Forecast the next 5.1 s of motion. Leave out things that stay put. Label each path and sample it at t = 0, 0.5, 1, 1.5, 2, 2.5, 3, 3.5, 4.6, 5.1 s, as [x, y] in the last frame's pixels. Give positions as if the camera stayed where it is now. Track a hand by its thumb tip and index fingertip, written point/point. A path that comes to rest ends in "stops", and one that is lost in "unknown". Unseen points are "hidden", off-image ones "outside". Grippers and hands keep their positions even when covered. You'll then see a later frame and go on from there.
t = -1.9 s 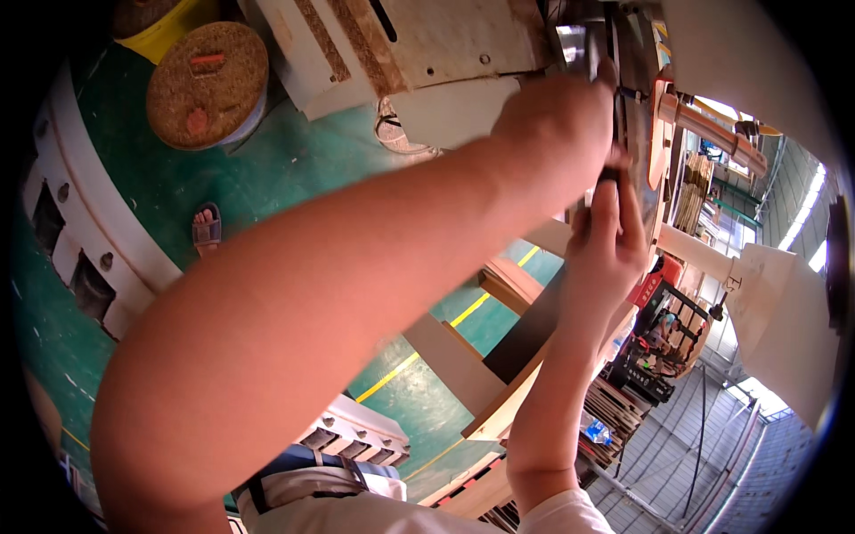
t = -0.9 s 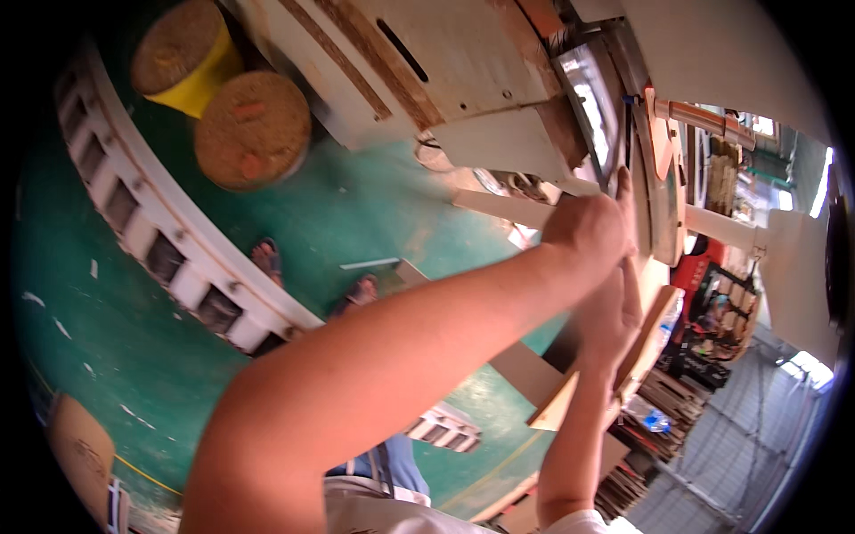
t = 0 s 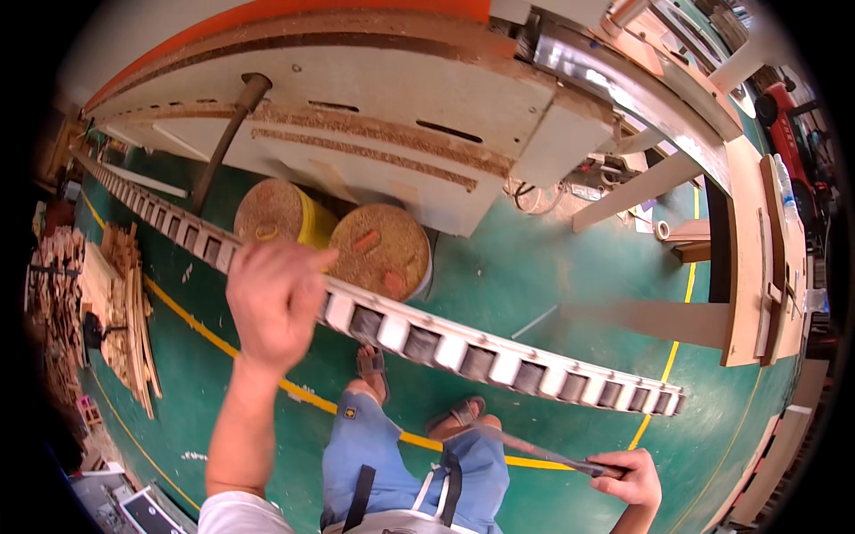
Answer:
long metal file with black handle: [548, 454] [629, 192] [625, 124] [578, 76] [578, 79] [574, 73] [585, 61] [572, 47] [585, 64] [589, 64]
left hand: [324, 273]/[322, 252] [321, 297]/[322, 252] [380, 305]/[382, 300] [570, 132]/[563, 98] [598, 108]/[565, 30] [601, 113]/[562, 29] [600, 109]/[565, 26] [593, 99]/[557, 21] [593, 108]/[553, 37] [594, 109]/[555, 45]
right hand: [597, 479]/[600, 455] [619, 287]/[632, 271] [653, 182]/[666, 162] [617, 114]/[623, 98] [605, 111]/[613, 89] [602, 106]/[607, 82] [611, 95]/[618, 72] [607, 85]/[617, 64] [618, 96]/[627, 76] [626, 102]/[633, 80]

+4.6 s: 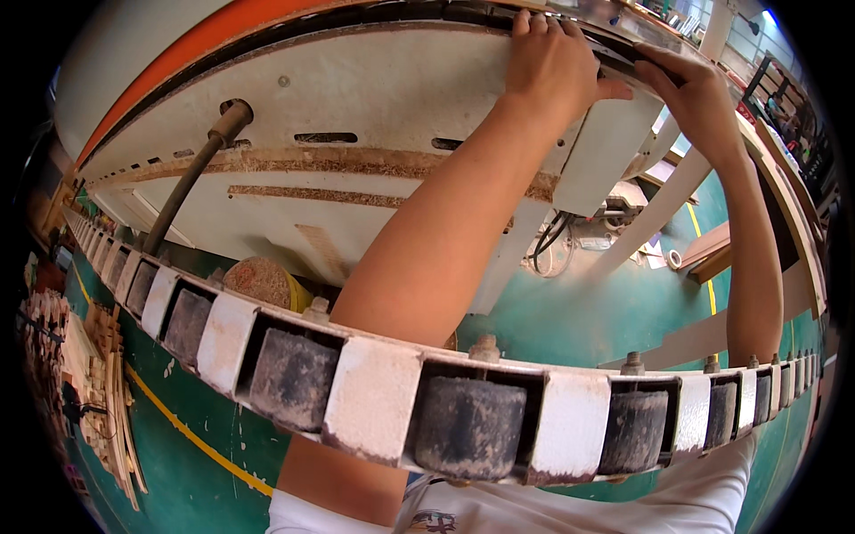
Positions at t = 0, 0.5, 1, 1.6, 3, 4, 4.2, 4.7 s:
long metal file with black handle: [601, 43] [605, 42] [609, 37] [594, 26] [603, 33] [582, 25] [573, 16] [580, 26]
left hand: [627, 83]/[563, 19] [631, 79]/[569, 23] [629, 77]/[562, 16] [623, 75]/[550, 11] [625, 84]/[561, 18] [608, 66]/outside [622, 78]/[538, 5] [621, 82]/[535, 5]
right hand: [644, 64]/[643, 46] [655, 69]/[650, 48] [647, 67]/[643, 45] [630, 51]/[625, 32] [644, 56]/[641, 38] [623, 48]/[620, 30] stops

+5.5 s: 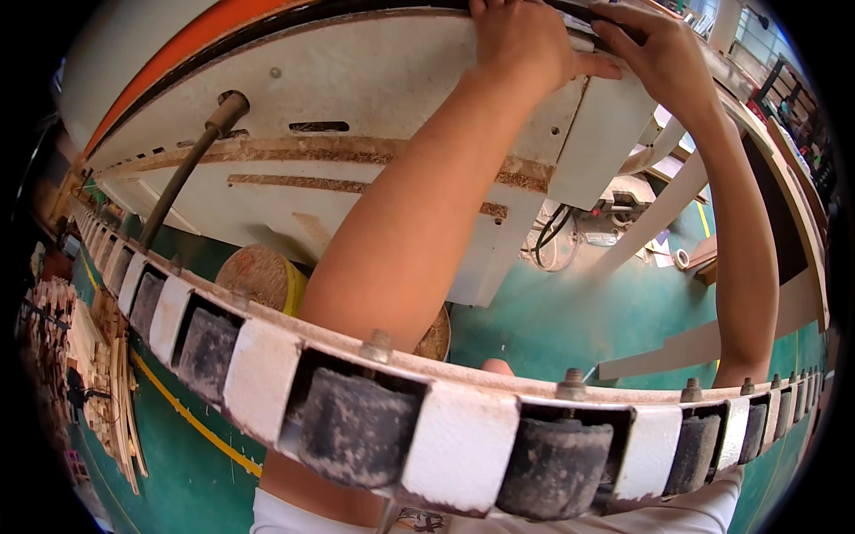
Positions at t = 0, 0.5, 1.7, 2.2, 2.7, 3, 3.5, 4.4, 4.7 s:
long metal file with black handle: [564, 7] [575, 11] outside [591, 12] [655, 94] [658, 92] [631, 50] [610, 32] [603, 26]
left hand: [612, 69]/outside [621, 75]/[534, 2] [615, 64]/outside [583, 57]/[562, 22] [663, 253]/[619, 263] [652, 175]/[624, 180] [591, 89]/[566, 60] [574, 8]/[571, 46] [594, 9]/[600, 43]
right hand: [612, 31]/[603, 12] [614, 33]/[608, 12] [597, 24]/[590, 2] [654, 54]/[649, 33] [719, 167]/[720, 139] [721, 158]/[721, 133] [674, 86]/[674, 66] [597, 28]/[592, 12] [621, 36]/[614, 21]

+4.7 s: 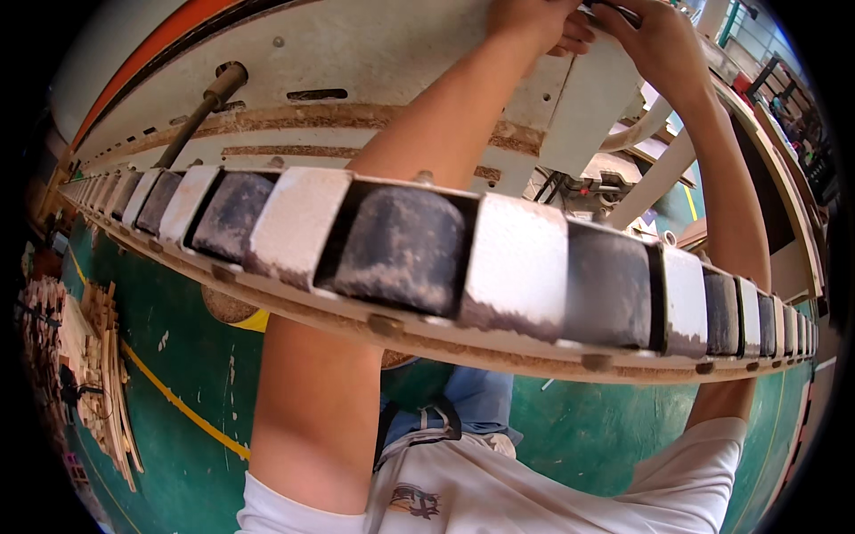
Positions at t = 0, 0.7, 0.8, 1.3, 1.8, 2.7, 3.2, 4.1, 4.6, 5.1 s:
long metal file with black handle: [588, 3] outside [564, 0] [568, 0] outside outside [576, 6] [574, 4] outside [584, 4]
left hand: outside/[585, 19] outside/[557, 8] outside/[560, 11] outside/[569, 18] outside/[561, 15] outside/[572, 19] outside/[562, 23] outside/[574, 25] stops
right hand: [604, 10]/outside [582, 3]/outside [586, 9]/outside [588, 9]/outside [581, 5]/outside [584, 8]/outside [606, 28]/[603, 14] [607, 24]/[606, 11] [610, 17]/[607, 3] [621, 24]/[624, 7]

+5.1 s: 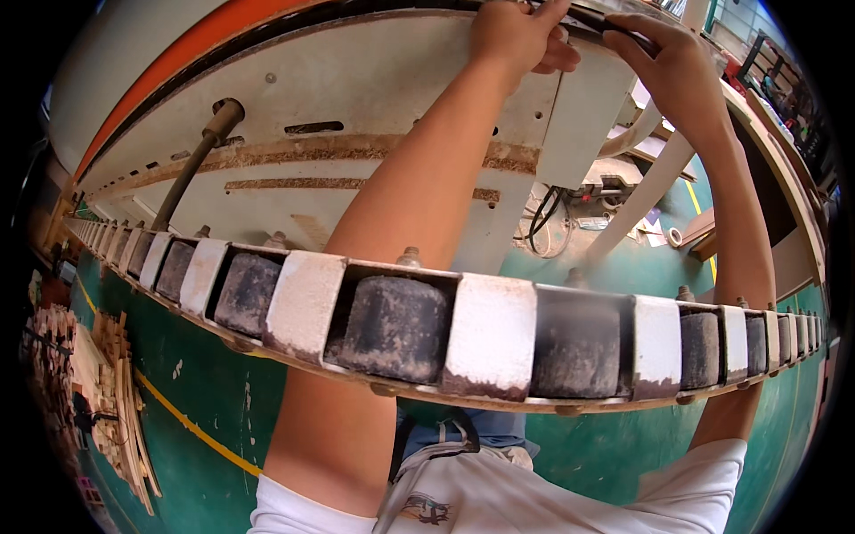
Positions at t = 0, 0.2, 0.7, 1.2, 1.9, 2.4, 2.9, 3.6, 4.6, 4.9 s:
long metal file with black handle: [569, 12] [570, 12] [534, 5] [571, 9] [546, 4] [543, 8] [540, 9] [540, 5] [571, 8] [578, 12]
left hand: [564, 1]/[560, 31] [570, 3]/[560, 32] outside/[524, 16] outside/[563, 31] outside/[528, 7] outside/[545, 20] outside/[546, 20] outside/[546, 17] outside/[559, 10] outside/[569, 20]
right hand: [608, 30]/[610, 11] [607, 35]/[610, 16] [574, 23]/[566, 9] [600, 28]/[605, 13] [580, 23]/[572, 9] [574, 19]/[570, 9] [573, 20]/[570, 13] [576, 23]/[570, 11] [604, 22]/[602, 7] [602, 27]/[602, 14]

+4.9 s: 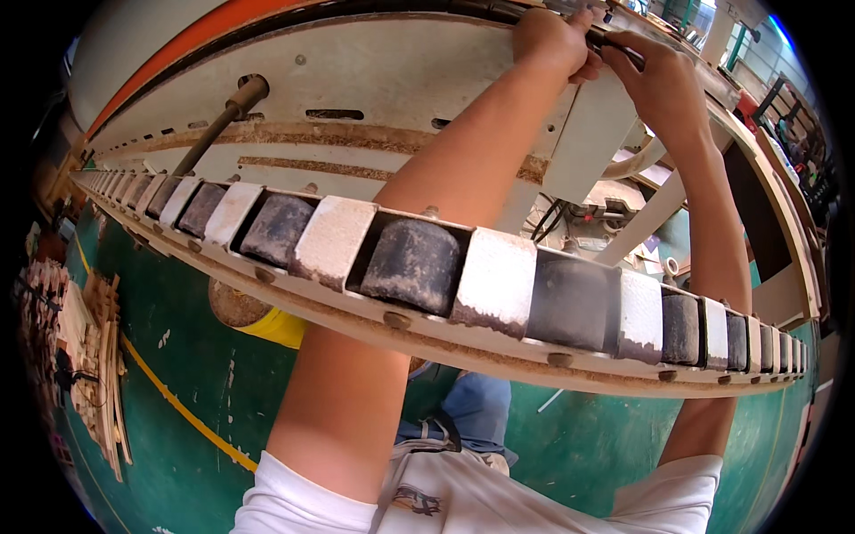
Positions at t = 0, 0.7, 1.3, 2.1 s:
left hand: [585, 9]/[574, 39] [588, 6]/[586, 41] [572, 2]/[564, 22] [601, 71]/[597, 112]
right hand: [605, 47]/[607, 35] [610, 46]/[610, 32] [595, 38]/[594, 22] [621, 93]/[621, 78]

